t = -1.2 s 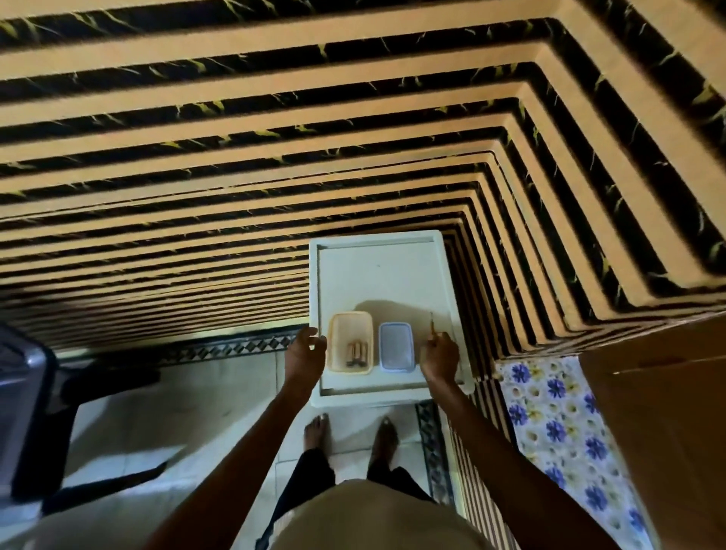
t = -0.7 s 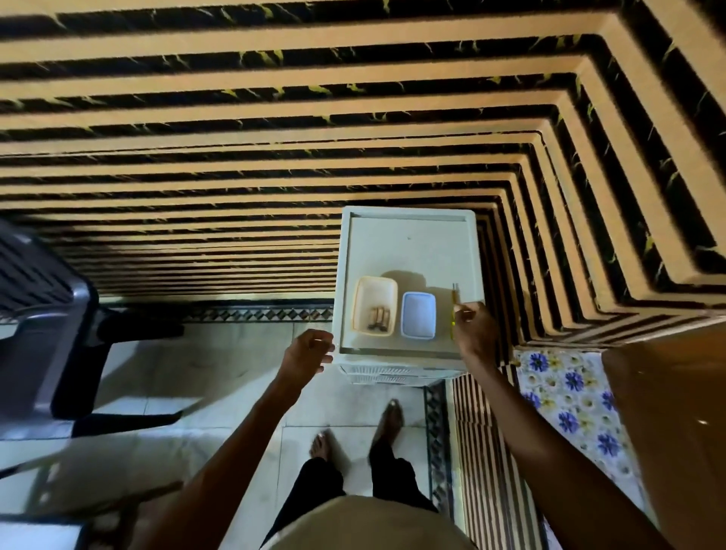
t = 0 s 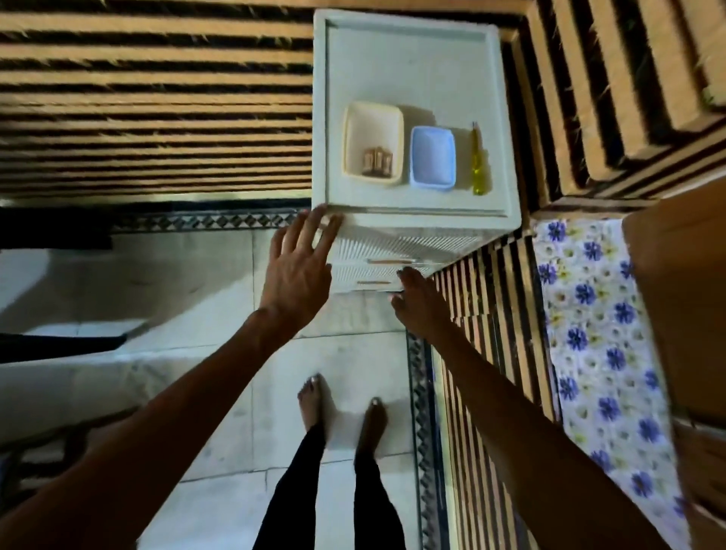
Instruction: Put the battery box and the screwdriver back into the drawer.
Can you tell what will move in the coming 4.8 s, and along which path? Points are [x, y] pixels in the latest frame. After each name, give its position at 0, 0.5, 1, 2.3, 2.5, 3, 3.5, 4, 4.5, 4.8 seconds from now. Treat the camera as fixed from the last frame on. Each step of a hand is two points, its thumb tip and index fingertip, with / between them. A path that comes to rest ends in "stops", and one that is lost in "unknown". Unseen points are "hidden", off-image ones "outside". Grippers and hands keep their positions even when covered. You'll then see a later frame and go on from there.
cream plastic box with batteries: [373, 142] [373, 142] [373, 142] [373, 143] [378, 142] [374, 308] [369, 282] [360, 244] [360, 238] hidden
small blue plastic box: [432, 156] [432, 156] [432, 156] [433, 157] [433, 159] [452, 285] [417, 285] [399, 243] [391, 238] hidden
ribbed white drawer flap with orange handle: [403, 244] [400, 246] [415, 285] [416, 245] stops
left hand: [328, 271]/[333, 219] [331, 274]/[332, 216] [329, 283]/[335, 212] [359, 164]/[335, 157] [361, 165]/[351, 150] [351, 345]/[353, 323] [354, 307]/[350, 293] [353, 260]/[338, 246] [347, 242]/[341, 232] [371, 296]/[375, 285]
right hand: [393, 297]/[403, 276] [390, 305]/[395, 270] [418, 357]/[415, 338] [454, 158]/[463, 167] [455, 173]/[455, 166] [483, 306]/[478, 290] [436, 298]/[434, 288] [416, 251]/[414, 240] [409, 238]/[405, 236] [402, 283]/[397, 279]

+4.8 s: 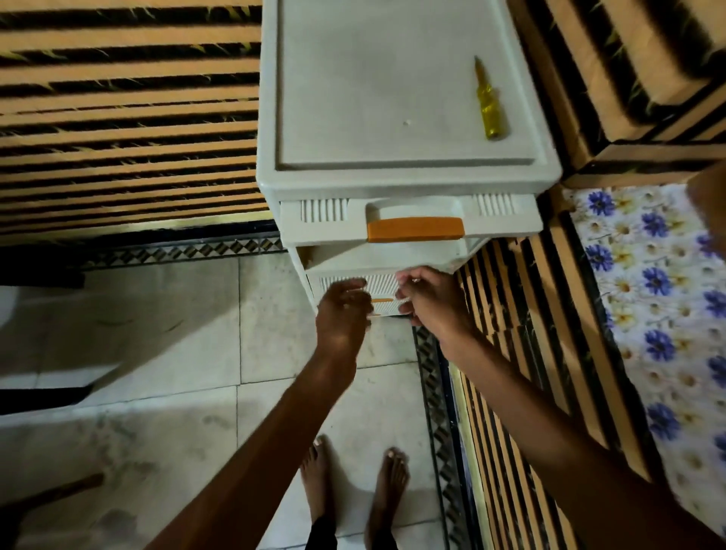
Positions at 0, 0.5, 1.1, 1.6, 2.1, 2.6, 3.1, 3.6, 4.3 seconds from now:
yellow screwdriver: [488, 102] [488, 98] [490, 181] [466, 314] hidden hidden hidden hidden hidden
ribbed white drawer flap with orange handle: [411, 217] [411, 217] [411, 217] [411, 217] [411, 217] [411, 217] [429, 220] [400, 283] [383, 237]
left hand: [361, 300]/[366, 285] [409, 163]/[429, 141] [391, 225]/[418, 161] [408, 233]/[418, 158] [413, 222]/[414, 157] [403, 225]/[410, 177] [414, 231]/[403, 224] [399, 356]/[406, 344] [373, 284]/[371, 277]
right hand: [403, 281]/[395, 277] [523, 112]/[524, 115] [531, 189]/[543, 204] [495, 339]/[495, 353] [416, 238]/[425, 236] [444, 274]/[442, 273] [483, 197]/[498, 159] [503, 206]/[477, 161] [489, 229]/[492, 161]

